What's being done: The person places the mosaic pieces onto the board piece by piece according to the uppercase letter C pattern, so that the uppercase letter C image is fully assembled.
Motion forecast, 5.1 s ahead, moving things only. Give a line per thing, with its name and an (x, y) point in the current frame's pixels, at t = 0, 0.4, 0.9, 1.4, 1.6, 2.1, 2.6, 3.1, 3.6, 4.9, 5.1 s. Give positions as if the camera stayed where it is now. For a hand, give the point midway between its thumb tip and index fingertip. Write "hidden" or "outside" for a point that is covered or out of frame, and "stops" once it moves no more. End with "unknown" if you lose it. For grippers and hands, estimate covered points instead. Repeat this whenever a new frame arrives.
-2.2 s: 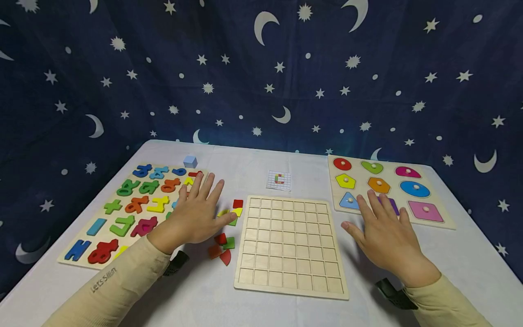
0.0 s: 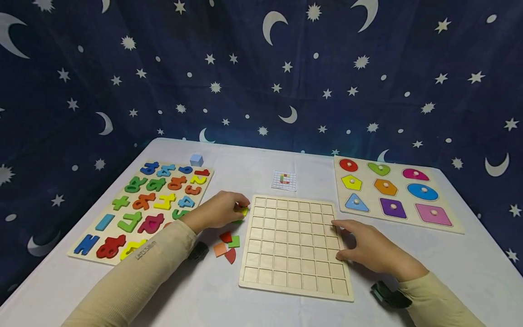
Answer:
yellow quarter-circle mosaic piece: (244, 213) (246, 212) (245, 210) (245, 208) (245, 207) (245, 205) (257, 207) (273, 210) (281, 208) (280, 213) (278, 214)
left hand: (248, 213) (250, 214) (249, 213) (245, 210) (245, 210) (248, 209) (263, 210) (277, 213) stops

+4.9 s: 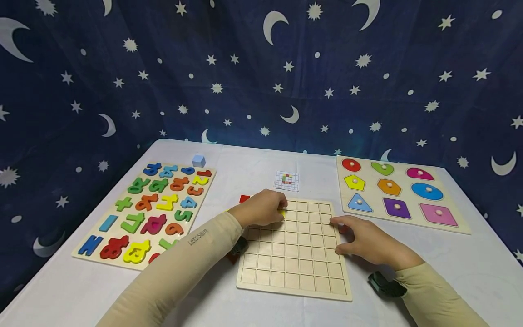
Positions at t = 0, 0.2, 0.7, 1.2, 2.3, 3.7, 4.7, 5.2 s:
red square mosaic piece: (244, 199) (244, 199) (244, 199) (244, 199) (245, 202) (243, 201) (273, 207) (286, 210)
left hand: (284, 214) (282, 211) (264, 204) (246, 202) (246, 203) (244, 202) (274, 207) (286, 211)

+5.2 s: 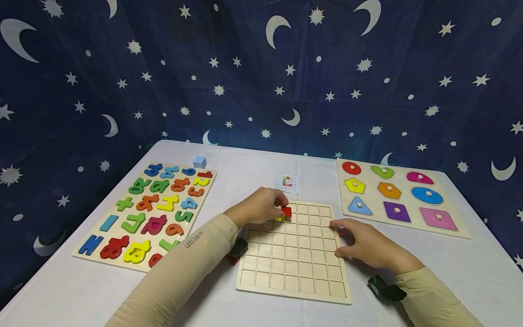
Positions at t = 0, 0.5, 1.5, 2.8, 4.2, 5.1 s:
left hand: (287, 213) (293, 215) (294, 219) (286, 199) (238, 205) (232, 214)

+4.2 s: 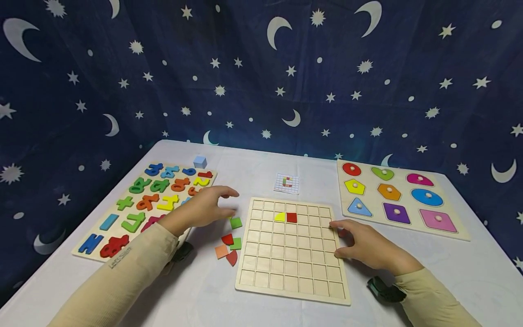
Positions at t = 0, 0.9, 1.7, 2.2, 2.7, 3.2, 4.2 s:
yellow quarter-circle mosaic piece: hidden (229, 214) (230, 215) (229, 214) (228, 214) (232, 212) (279, 213)
left hand: (238, 205) (232, 214) (232, 217) (231, 217) (229, 215) (232, 213) (280, 213)

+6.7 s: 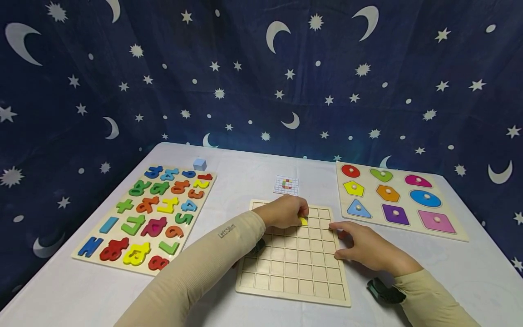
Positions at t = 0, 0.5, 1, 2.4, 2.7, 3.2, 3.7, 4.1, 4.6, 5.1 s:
green square mosaic piece: (236, 226) (236, 226) (236, 226) (236, 226) (236, 226) (236, 226) (237, 226) (241, 222) (257, 224) (269, 228)
left hand: (304, 222) (303, 219) (288, 211) (235, 222) (239, 224) (237, 227) (235, 227) (240, 223) (256, 225) (269, 229)

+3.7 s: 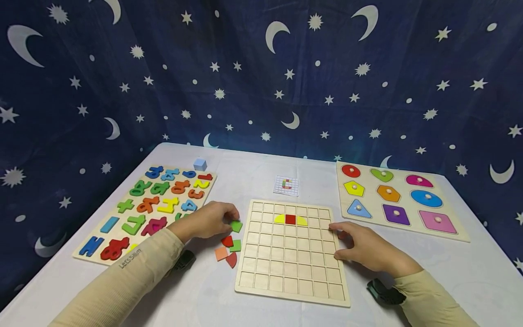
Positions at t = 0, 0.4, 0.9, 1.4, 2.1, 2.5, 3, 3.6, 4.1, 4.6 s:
green square mosaic piece: (236, 226) (241, 222) (256, 223) (269, 228) (280, 229) stops
left hand: (235, 227) (240, 223) (256, 225) (269, 229) (279, 230) (280, 231) (280, 230) (279, 228) (279, 227) (271, 222)

